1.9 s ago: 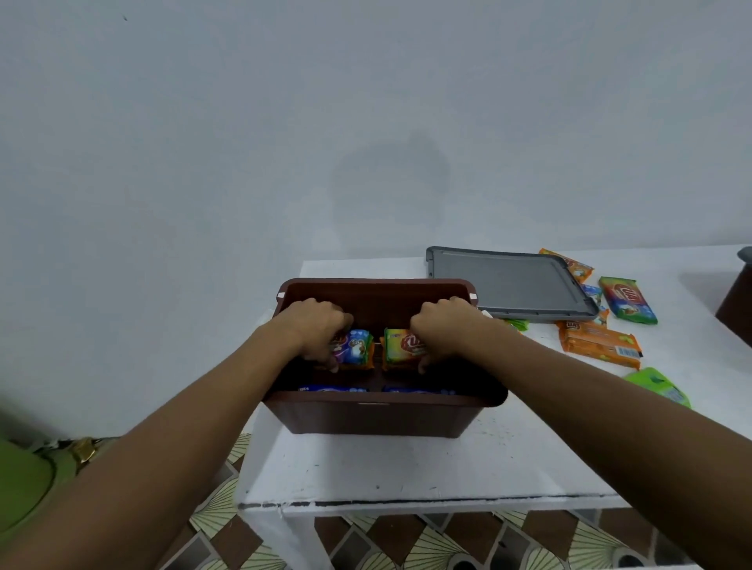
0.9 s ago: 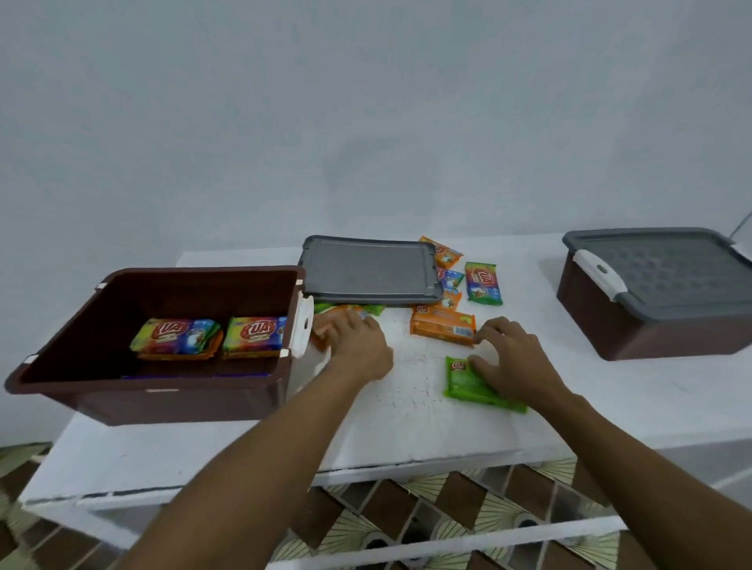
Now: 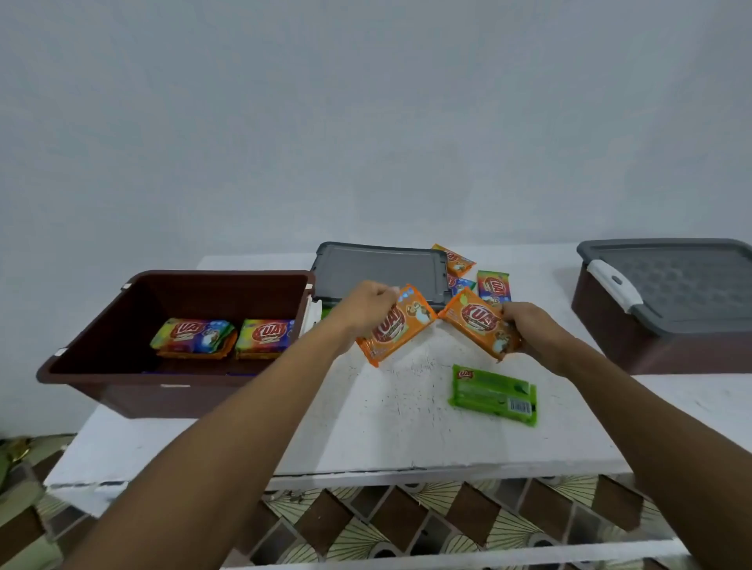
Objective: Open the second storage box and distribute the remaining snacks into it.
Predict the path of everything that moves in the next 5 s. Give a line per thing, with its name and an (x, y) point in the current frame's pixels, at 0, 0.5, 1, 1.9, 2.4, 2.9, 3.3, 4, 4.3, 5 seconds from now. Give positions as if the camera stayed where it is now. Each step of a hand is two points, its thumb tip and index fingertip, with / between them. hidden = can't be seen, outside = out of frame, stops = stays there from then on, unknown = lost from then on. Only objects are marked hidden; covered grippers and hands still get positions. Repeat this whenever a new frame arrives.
orange snack packet: (396, 324) (207, 295) (168, 373) stops
orange snack packet: (479, 322) (322, 278) (245, 371) stops
green snack packet: hidden hidden hidden hidden (378, 315) (378, 315) (380, 312) (392, 340) (404, 361) (341, 274)
green snack packet: (493, 394) (493, 394) (493, 394) (493, 394) (493, 394) (500, 386) (498, 384) (501, 384) (498, 374) (425, 303)
left hand: (399, 288)/(398, 314) (224, 281)/(235, 278) (181, 370)/(198, 364) (302, 283)/(310, 280) (445, 347)/(450, 328) (459, 346)/(440, 307) (423, 339)/(402, 313) (407, 355)/(390, 332) (403, 391)/(394, 327) (353, 296)/(346, 255)
right hand: (495, 312)/(485, 319) (327, 280)/(328, 276) (251, 364)/(255, 357) (359, 345)/(336, 322) (508, 369)/(496, 357) (510, 371)/(501, 362) (511, 368)/(503, 364) (498, 404)/(496, 362) (494, 387)/(496, 361) (417, 286)/(411, 282)

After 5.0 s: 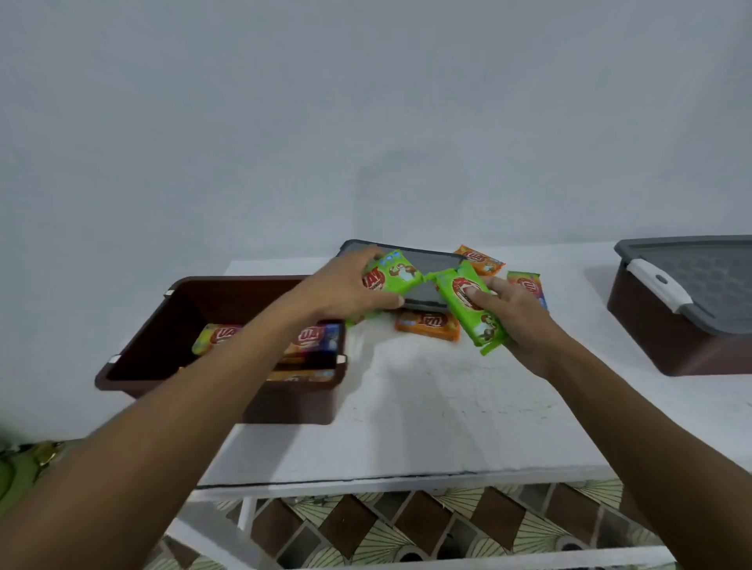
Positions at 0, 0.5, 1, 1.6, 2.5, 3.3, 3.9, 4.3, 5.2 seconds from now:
green snack packet: (388, 277) (239, 313) (242, 340) (237, 334) (228, 334) stops
green snack packet: (472, 306) (306, 307) (298, 334) (303, 331) stops
orange snack packet: (428, 323) (428, 323) (428, 323) (428, 323) (441, 336) (450, 341) (337, 283) (231, 327) (208, 375)
orange snack packet: (483, 310) (483, 310) (483, 310) (483, 310) (511, 344) (522, 336) (414, 282) (295, 312) (287, 372)
left hand: (402, 299)/(390, 258) (233, 335)/(253, 292) (222, 357)/(244, 317) (252, 332)/(256, 318) (481, 371)/(468, 342) (456, 375)/(443, 310) (336, 312)/(345, 260) (226, 354)/(254, 305) (252, 327)/(260, 321)
right hand: (464, 289)/(457, 285) (301, 300)/(295, 282) (291, 350)/(287, 310) (323, 312)/(322, 312) (512, 357)/(520, 340) (510, 356)/(532, 314) (402, 303)/(412, 260) (287, 336)/(288, 294) (336, 275)/(327, 276)

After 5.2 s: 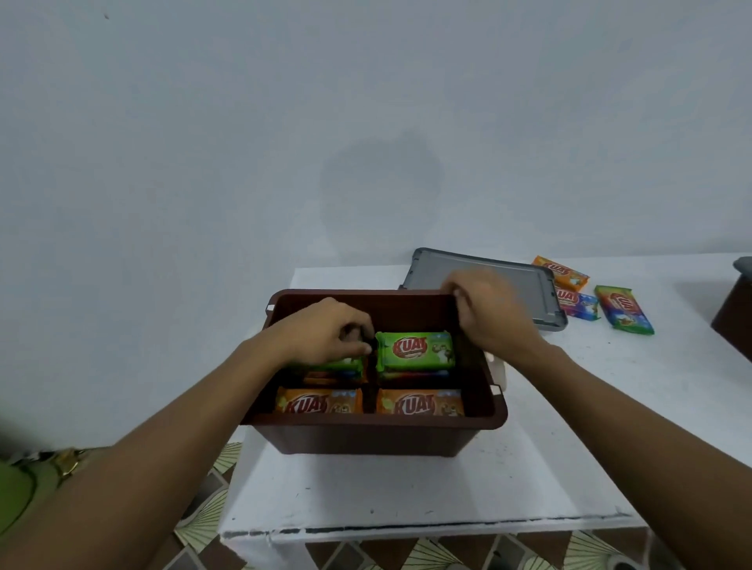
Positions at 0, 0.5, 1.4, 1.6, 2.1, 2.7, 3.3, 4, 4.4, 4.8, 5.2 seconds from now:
gray box lid: (493, 280) (515, 308) (604, 395) (624, 407) (650, 417) (649, 409) stops
orange snack packet: hidden hidden (474, 275) (474, 275) (474, 275) (474, 275) (474, 275) (487, 281) (470, 284) (481, 265) (507, 230)
rainbow snack packet: hidden hidden (468, 293) (468, 293) (468, 293) (468, 288) (539, 302) (540, 312) (536, 314) (533, 298) (578, 279)
rainbow snack packet: (576, 303) (576, 303) (576, 303) (576, 303) (576, 303) (576, 303) (587, 309) (598, 314) (602, 324) stops
left hand: (370, 347)/(374, 340) (464, 303)/(461, 294) (577, 323)/(563, 310) (596, 356)/(579, 335) (611, 393)/(587, 348) (512, 311)/(482, 278) (550, 328)/(536, 290) (508, 278)/(505, 265) (477, 276)/(485, 261) (501, 267)/(487, 262) (518, 234)/(518, 222)
right hand: (459, 291)/(445, 292) (537, 351)/(540, 339) (630, 377)/(632, 366) (646, 381)/(637, 357) (647, 370)/(653, 364) (592, 322)/(587, 302) (588, 322)/(582, 304) (572, 311)/(568, 293) (548, 324)/(519, 295) (539, 313)/(526, 282) (567, 295)/(570, 269)

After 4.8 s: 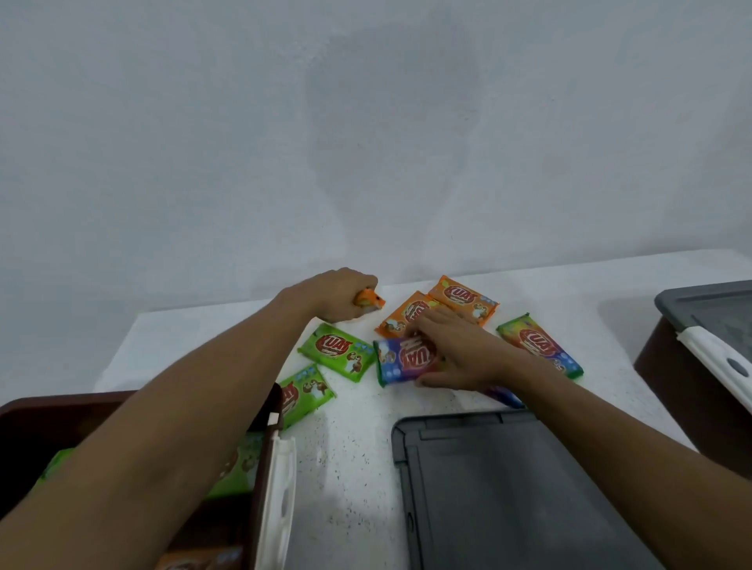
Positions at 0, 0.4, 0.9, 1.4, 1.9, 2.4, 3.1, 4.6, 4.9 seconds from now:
orange snack packet: (367, 299) (374, 267) (304, 327) (139, 417) (132, 460) (119, 466) (112, 486) (73, 496) (73, 496)
rainbow snack packet: (408, 357) (451, 341) (412, 379) (200, 453) (177, 476) (192, 474) (187, 490) (195, 500) (195, 500)
rainbow snack packet: (505, 396) (505, 396) (505, 396) (505, 396) (505, 396) (505, 396) (505, 396) (505, 382) (496, 374)
left hand: (379, 308)/(363, 302) (375, 281)/(369, 265) (295, 391)/(292, 295) (102, 486)/(142, 383) (93, 512)/(126, 451) (87, 512)/(133, 442) (78, 525)/(138, 455) (482, 395)/(502, 359) (485, 390)/(486, 343)
right hand: (414, 378)/(403, 332) (432, 371)/(450, 319) (396, 379)/(404, 339) (195, 426)/(199, 396) (182, 497)/(181, 439) (190, 499)/(193, 442) (185, 508)/(161, 445) (547, 375)/(549, 349) (541, 377)/(553, 336)

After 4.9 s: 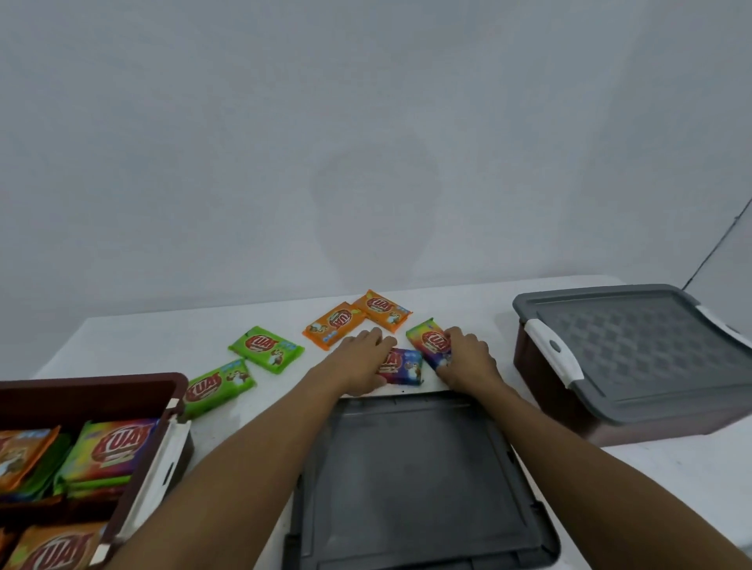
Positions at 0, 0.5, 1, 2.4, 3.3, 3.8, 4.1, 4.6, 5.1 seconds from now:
rainbow snack packet: (396, 365) (327, 327) (114, 383) outside outside stops
rainbow snack packet: (434, 344) (404, 333) (251, 368) (64, 544) (38, 564) stops
orange snack packet: (335, 324) (335, 324) (335, 324) (335, 324) (335, 324) (335, 324) (341, 322) (356, 342) (349, 340)
orange snack packet: (382, 310) (382, 310) (382, 310) (382, 310) (382, 310) (382, 310) (380, 309) (398, 325) (421, 334)
left hand: (385, 378)/(390, 340) (335, 318)/(330, 315) (107, 358)/(118, 354) outside (194, 378)/(193, 370) (335, 355)/(334, 326) (337, 345)/(324, 340) (353, 326)/(340, 332) (344, 355)/(351, 321)
right hand: (435, 368)/(448, 336) (410, 337)/(412, 329) (252, 385)/(237, 353) (60, 525)/(56, 495) (317, 389)/(305, 384) (413, 356)/(408, 333) (393, 343)/(392, 307) (401, 336)/(409, 327) (414, 357)/(428, 323)

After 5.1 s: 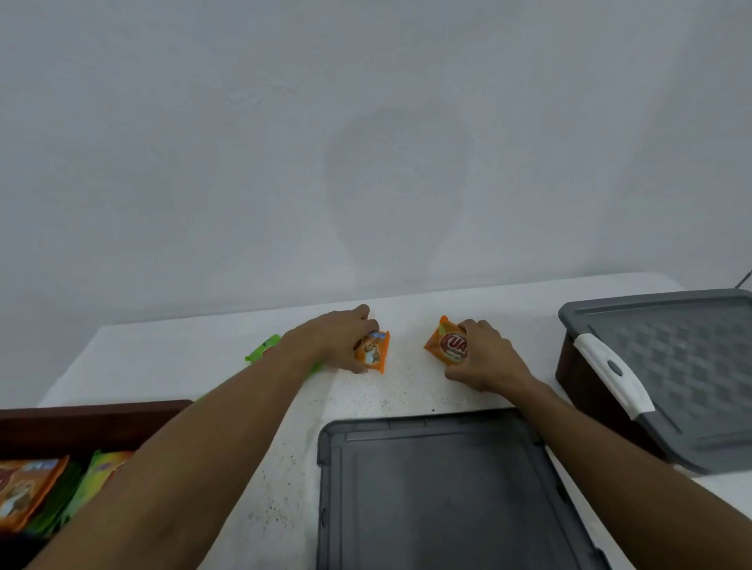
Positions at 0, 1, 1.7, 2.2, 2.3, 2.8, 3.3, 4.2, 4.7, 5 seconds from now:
orange snack packet: (371, 350) (22, 446) (37, 473) (31, 476) (25, 482) (25, 482) (17, 487) (6, 510) stops
orange snack packet: (450, 343) (130, 431) (118, 467) (127, 466) (123, 468) (121, 467) (118, 473) (123, 480) stops
green snack packet: (230, 403) (230, 403) (230, 403) (230, 403) (230, 403) (230, 403) (230, 403) (230, 403) (220, 399) (223, 362)
green snack packet: (268, 350) (268, 350) (268, 350) (268, 350) (268, 350) (268, 350) (268, 350) (268, 350) (281, 359) (319, 353)
left hand: (368, 369)/(374, 330) outside/(14, 426) outside/(19, 452) outside/(7, 444) outside/(0, 448) outside/(6, 443) outside/(7, 442) (155, 361)/(154, 342) (242, 389)/(243, 341) (259, 351)/(233, 337)
right hand: (444, 372)/(459, 332) (68, 497)/(96, 411) (94, 515)/(97, 475) (98, 525)/(110, 453) (95, 524)/(104, 454) (104, 530)/(102, 444) (105, 526)/(66, 448) (255, 369)/(244, 365) (292, 375)/(297, 363) (320, 378)/(335, 359)

